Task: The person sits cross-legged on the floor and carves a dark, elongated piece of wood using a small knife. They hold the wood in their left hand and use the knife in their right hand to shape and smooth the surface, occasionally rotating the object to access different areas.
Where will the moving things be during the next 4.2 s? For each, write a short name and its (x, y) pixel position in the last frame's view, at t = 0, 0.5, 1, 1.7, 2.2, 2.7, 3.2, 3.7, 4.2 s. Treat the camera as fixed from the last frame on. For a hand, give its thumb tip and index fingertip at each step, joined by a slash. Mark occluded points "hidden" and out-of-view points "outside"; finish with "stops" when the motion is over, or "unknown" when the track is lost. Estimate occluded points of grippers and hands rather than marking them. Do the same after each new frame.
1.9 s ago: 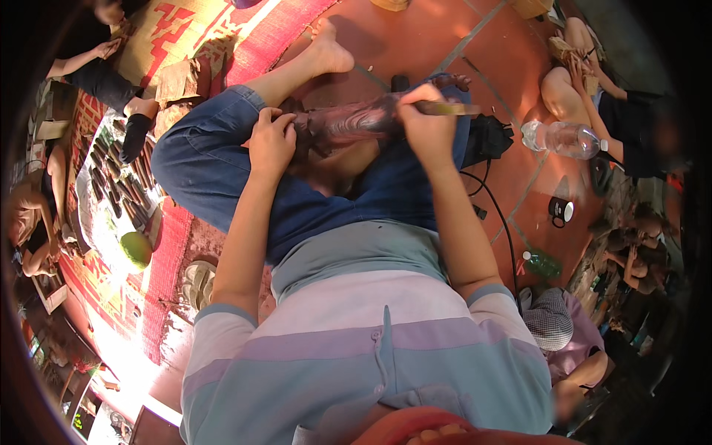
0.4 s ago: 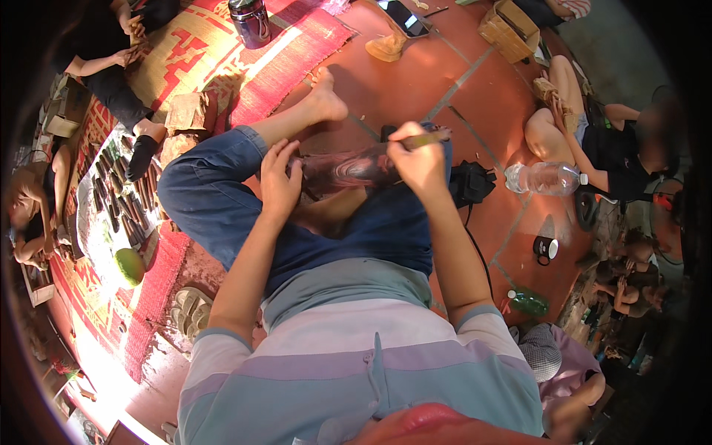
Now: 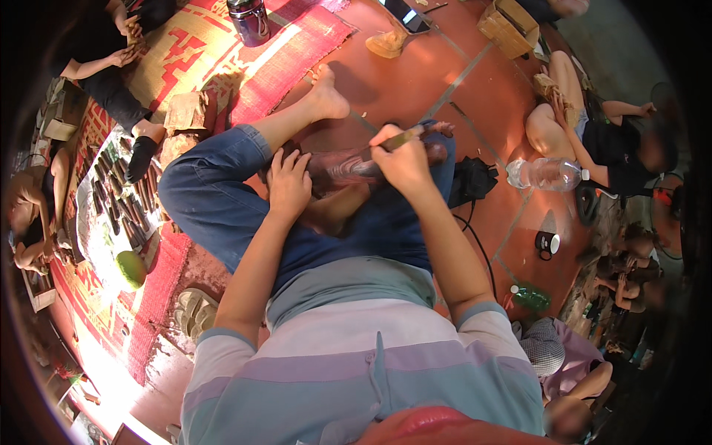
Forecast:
small flat metal carving knife: (396, 141) (420, 119) (433, 114) (407, 124) (430, 127) (409, 127) (422, 144) (409, 145) (432, 152)
left hand: (305, 174)/(307, 154) (303, 173)/(306, 153) (303, 174)/(305, 154) (320, 187)/(314, 152) stops
right hand: (380, 142)/(380, 138) (393, 128)/(396, 129) (403, 129)/(404, 128) (380, 140)/(391, 135) (402, 143)/(413, 139) (385, 144)/(397, 139) (396, 157)/(405, 153) (382, 156)/(391, 151) (400, 156)/(400, 152)

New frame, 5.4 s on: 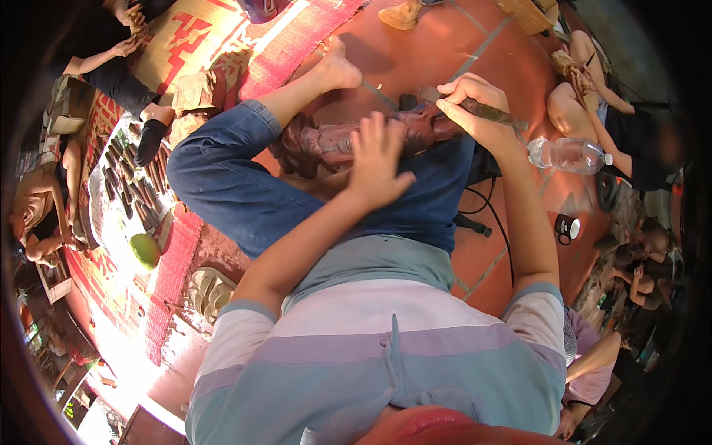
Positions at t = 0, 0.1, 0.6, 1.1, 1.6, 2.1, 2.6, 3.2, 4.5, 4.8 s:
dark carved wooden statue: (358, 138) (369, 137) (369, 138) (371, 138) (366, 139) (371, 137) (365, 139) (366, 140) (377, 136) (375, 137)
small flat metal carving knife: (478, 109) (471, 123) (415, 142) (441, 133) (411, 156) (442, 155) (404, 164) (404, 161) (417, 169) (424, 163)
left hand: (410, 179)/(405, 130) (418, 227)/(435, 204) (303, 147)/(306, 129) (309, 151)/(313, 133) (311, 151)/(315, 133) (309, 148)/(312, 133) (309, 147)/(312, 137) (309, 147)/(313, 136) (305, 150)/(312, 136) (301, 151)/(308, 137)
right hand: (444, 101)/(454, 104) (430, 118)/(438, 118) (388, 151)/(394, 146) (411, 137)/(419, 136) (387, 153)/(381, 147) (411, 145)/(412, 142) (381, 156)/(375, 149) (387, 153)/(393, 151) (395, 160)/(396, 159) (404, 161)/(405, 157)

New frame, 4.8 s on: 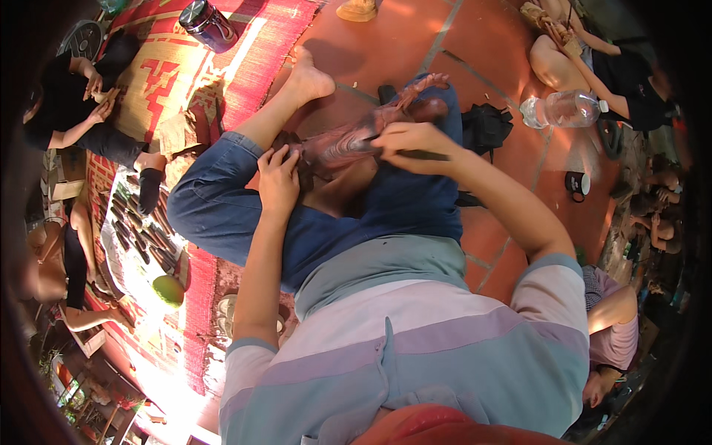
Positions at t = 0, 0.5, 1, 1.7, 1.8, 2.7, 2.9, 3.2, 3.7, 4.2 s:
dark carved wooden statue: (358, 138) (348, 143) (354, 142) (350, 143) (349, 142) (362, 140) (353, 137) (348, 139) (347, 144) (331, 135)
small flat metal carving knife: (412, 154) (393, 149) (416, 135) (496, 87) (497, 82) (450, 65) (449, 64) (451, 67) (455, 73) (414, 41)
left hand: (292, 167)/(296, 152) (373, 196)/(384, 184) (273, 167)/(276, 157) (308, 162)/(289, 136) (325, 161)/(302, 131) (302, 182)/(289, 162) (316, 209)/(319, 201) (336, 208)/(324, 193) (299, 168)/(309, 169) (289, 141)/(294, 149)
right hand: (391, 156)/(391, 152) (370, 153)/(373, 151) (389, 139)/(397, 139) (457, 88)/(463, 84) (462, 82)/(466, 77) (431, 60)/(423, 52) (427, 57)/(421, 50) (432, 61)/(425, 54) (432, 57)/(426, 49) (379, 27)/(371, 20)

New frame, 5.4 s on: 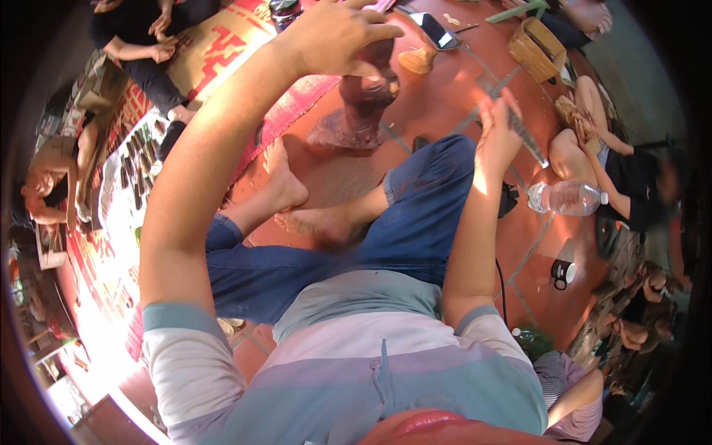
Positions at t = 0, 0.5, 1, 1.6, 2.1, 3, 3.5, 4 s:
dark carved wooden statue: (365, 95) (347, 81) (358, 62) (361, 45) (351, 49) (336, 52) stops
small flat metal carving knife: (515, 122) (472, 137) (404, 134) (395, 129) (372, 136) (384, 123) (373, 143) (383, 137)
left hand: (371, 73)/(401, 25) (337, 29)/(313, 4) (350, 15)/(358, 18) (354, 7)/(363, 19) (312, 5)/(324, 17) (282, 5)/(315, 19) (282, 12)/(305, 23) (276, 8)/(311, 18)
right hand: (500, 97)/(504, 89) (447, 123)/(452, 116) (390, 122)/(396, 124) (380, 113)/(383, 114) (356, 120)/(361, 119) (361, 113)/(364, 116) (355, 125)/(358, 127) (359, 122)/(359, 126)

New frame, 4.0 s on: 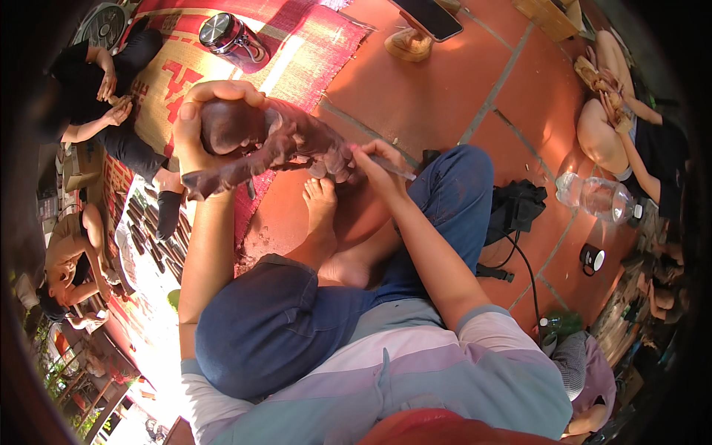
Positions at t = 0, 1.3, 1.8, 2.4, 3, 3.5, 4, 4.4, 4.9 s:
small flat metal carving knife: (387, 165) (374, 154) (371, 157) (378, 154) (373, 164) (376, 178) (373, 156) (384, 158) (378, 173)
left hand: (177, 110)/(235, 93) (171, 127)/(230, 103) (180, 116)/(235, 92) (175, 117)/(235, 92) (172, 118)/(233, 91) (171, 116)/(233, 88) stops
right hand: (356, 153)/(357, 157) (351, 142)/(354, 143) (347, 142)/(351, 142) (350, 147)/(354, 150) (352, 152)/(355, 152) (348, 159)/(352, 160) (353, 146)/(355, 148) (353, 145)/(355, 147) (349, 157)/(351, 156)

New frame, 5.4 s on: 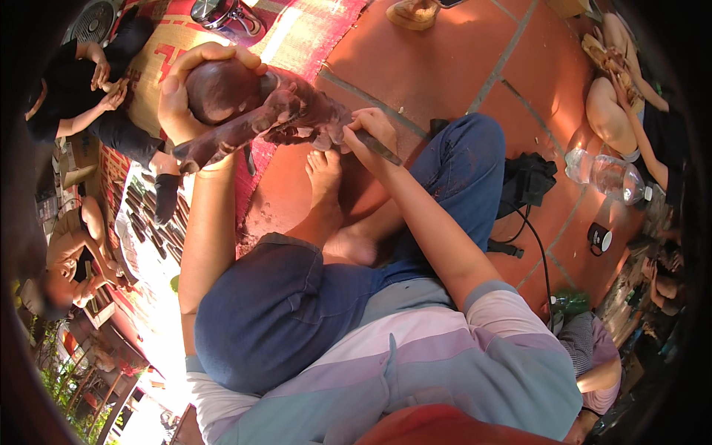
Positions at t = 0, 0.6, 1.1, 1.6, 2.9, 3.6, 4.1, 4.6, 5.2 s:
dark carved wooden statue: (284, 106) (270, 110) (296, 107) (281, 96) (299, 138) (285, 147) (281, 146) (280, 156) (280, 149)
small flat metal carving knife: (375, 145) hidden hidden hidden (417, 140) (369, 131) (364, 134) (373, 143) (365, 129)
left hand: (155, 84)/(222, 47) (188, 71)/(216, 52) (198, 56)/(204, 38) (166, 82)/(156, 66) (279, 104)/(252, 81) (293, 102)/(260, 89) (286, 97)/(261, 86) (291, 93)/(260, 74) (294, 95)/(268, 82)
right hand: (348, 130)/(354, 125) (339, 151)/(345, 150) (384, 156)/(390, 152) (367, 160)/(383, 156) (387, 128)/(392, 132) (350, 128)/(357, 128) stops

